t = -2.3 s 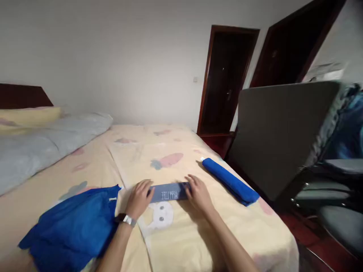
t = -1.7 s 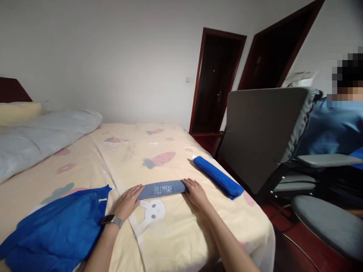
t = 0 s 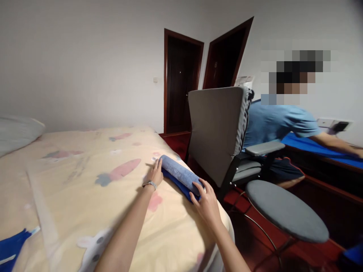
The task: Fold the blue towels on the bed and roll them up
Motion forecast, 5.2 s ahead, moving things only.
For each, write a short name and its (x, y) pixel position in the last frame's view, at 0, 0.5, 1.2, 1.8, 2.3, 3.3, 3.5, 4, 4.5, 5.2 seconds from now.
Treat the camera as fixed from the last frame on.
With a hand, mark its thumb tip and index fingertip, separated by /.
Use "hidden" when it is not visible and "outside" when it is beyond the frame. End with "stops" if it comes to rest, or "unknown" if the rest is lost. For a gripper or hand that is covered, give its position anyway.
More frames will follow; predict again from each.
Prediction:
blue towel with pink stain: (9, 255) (9, 255) outside outside outside outside outside outside hidden outside
left hand: (159, 173)/(162, 159) (41, 271)/(49, 255) outside outside outside (51, 269)/(66, 250) outside/(52, 256) outside outside outside
right hand: (193, 192)/(193, 183) (184, 203)/(184, 194) outside outside (139, 244)/(144, 251) (157, 230)/(164, 240) (151, 238)/(159, 245) (161, 269)/outside outside outside/(154, 262)

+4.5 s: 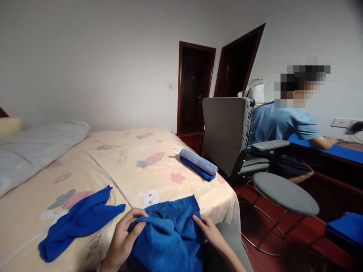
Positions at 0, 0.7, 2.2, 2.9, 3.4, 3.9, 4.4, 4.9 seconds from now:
blue towel with pink stain: (167, 236) (168, 242) (187, 254) (192, 260) (180, 266) (156, 191) (158, 179) (159, 165)
left hand: (144, 220)/(144, 221) (155, 218)/(158, 227) (165, 260)/(165, 263) outside/(140, 262) (101, 221)/(120, 191) unknown
right hand: (194, 216)/(192, 225) (193, 208)/(186, 204) (210, 231)/(196, 228) (230, 219)/(215, 216) (236, 196)/(224, 191) (221, 99)/(217, 91) (169, 111)/(167, 108) (174, 111)/(174, 111)

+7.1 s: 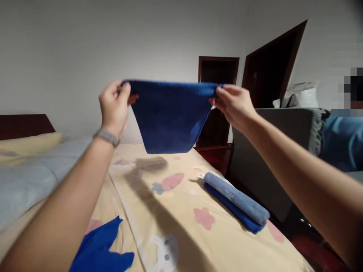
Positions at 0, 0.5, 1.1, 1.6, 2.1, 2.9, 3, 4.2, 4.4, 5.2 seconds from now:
blue towel with pink stain: (171, 117) (186, 250) (188, 252) (181, 225) (183, 219) (185, 250) (184, 243) (185, 245) (184, 246) (181, 241)
right hand: (215, 84)/(214, 89) outside (211, 206)/(210, 209) (189, 182)/(190, 184) (214, 178)/(211, 174) (204, 185)/(204, 184) (197, 186)/(199, 187) outside outside (219, 265)/(219, 268)

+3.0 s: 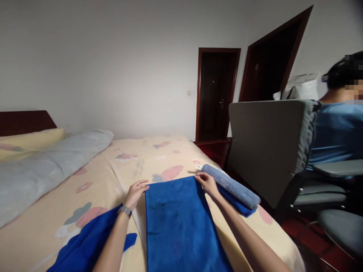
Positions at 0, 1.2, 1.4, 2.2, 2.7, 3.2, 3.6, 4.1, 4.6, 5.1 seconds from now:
blue towel with pink stain: (181, 224) (182, 225) (181, 226) (179, 223) (178, 224) (179, 226) (179, 226) (179, 225) (177, 217) (178, 218)
left hand: (151, 186)/(149, 183) outside/(190, 263) outside/(191, 263) (158, 260)/(156, 265) (156, 252)/(153, 254) (155, 258)/(161, 250) outside/(183, 260) (147, 271)/(161, 261) (154, 239)/(147, 223) (146, 240)/(143, 236)
right hand: (194, 176)/(196, 177) outside/(181, 248) outside/(178, 255) (213, 242)/(212, 245) (210, 238)/(214, 243) (211, 239)/(209, 234) (203, 271)/(195, 247) (219, 259)/(206, 242) (208, 223)/(205, 219) (212, 226)/(211, 220)

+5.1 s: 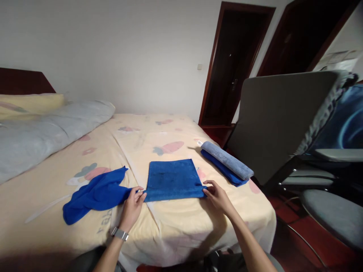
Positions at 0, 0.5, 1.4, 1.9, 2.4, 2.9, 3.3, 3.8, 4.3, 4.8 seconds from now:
left hand: (145, 193)/(142, 191) (151, 199)/(157, 195) (157, 203)/(164, 192) (155, 204)/(167, 194) (151, 205)/(159, 197) (151, 184)/(148, 178) (151, 184)/(147, 190) (149, 182)/(143, 186) (169, 204)/(177, 195) (155, 204)/(164, 195)
right hand: (204, 188)/(204, 184) (201, 191)/(197, 189) (199, 196)/(195, 187) (195, 199)/(189, 188) (201, 200)/(193, 189) (200, 176)/(199, 174) (198, 178)/(198, 182) (200, 179)/(202, 184) (180, 202)/(173, 192) (201, 200)/(194, 189)

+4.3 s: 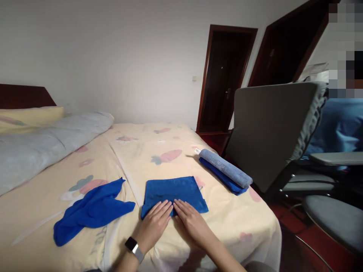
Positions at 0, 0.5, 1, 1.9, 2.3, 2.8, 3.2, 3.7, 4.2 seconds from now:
left hand: (168, 218)/(176, 207) (153, 219)/(162, 208) (169, 215)/(177, 204) (153, 198)/(154, 194) (149, 192)/(147, 193) (162, 196)/(166, 190) (159, 201)/(165, 191) (146, 200)/(154, 192) (147, 198)/(150, 193)
right hand: (179, 215)/(172, 204) (201, 212)/(194, 200) (177, 215)/(170, 203) (193, 191)/(191, 189) (196, 190)/(196, 186) (189, 190)/(184, 183) (183, 198)/(178, 188) (195, 197)/(187, 187) (198, 190)/(194, 184)

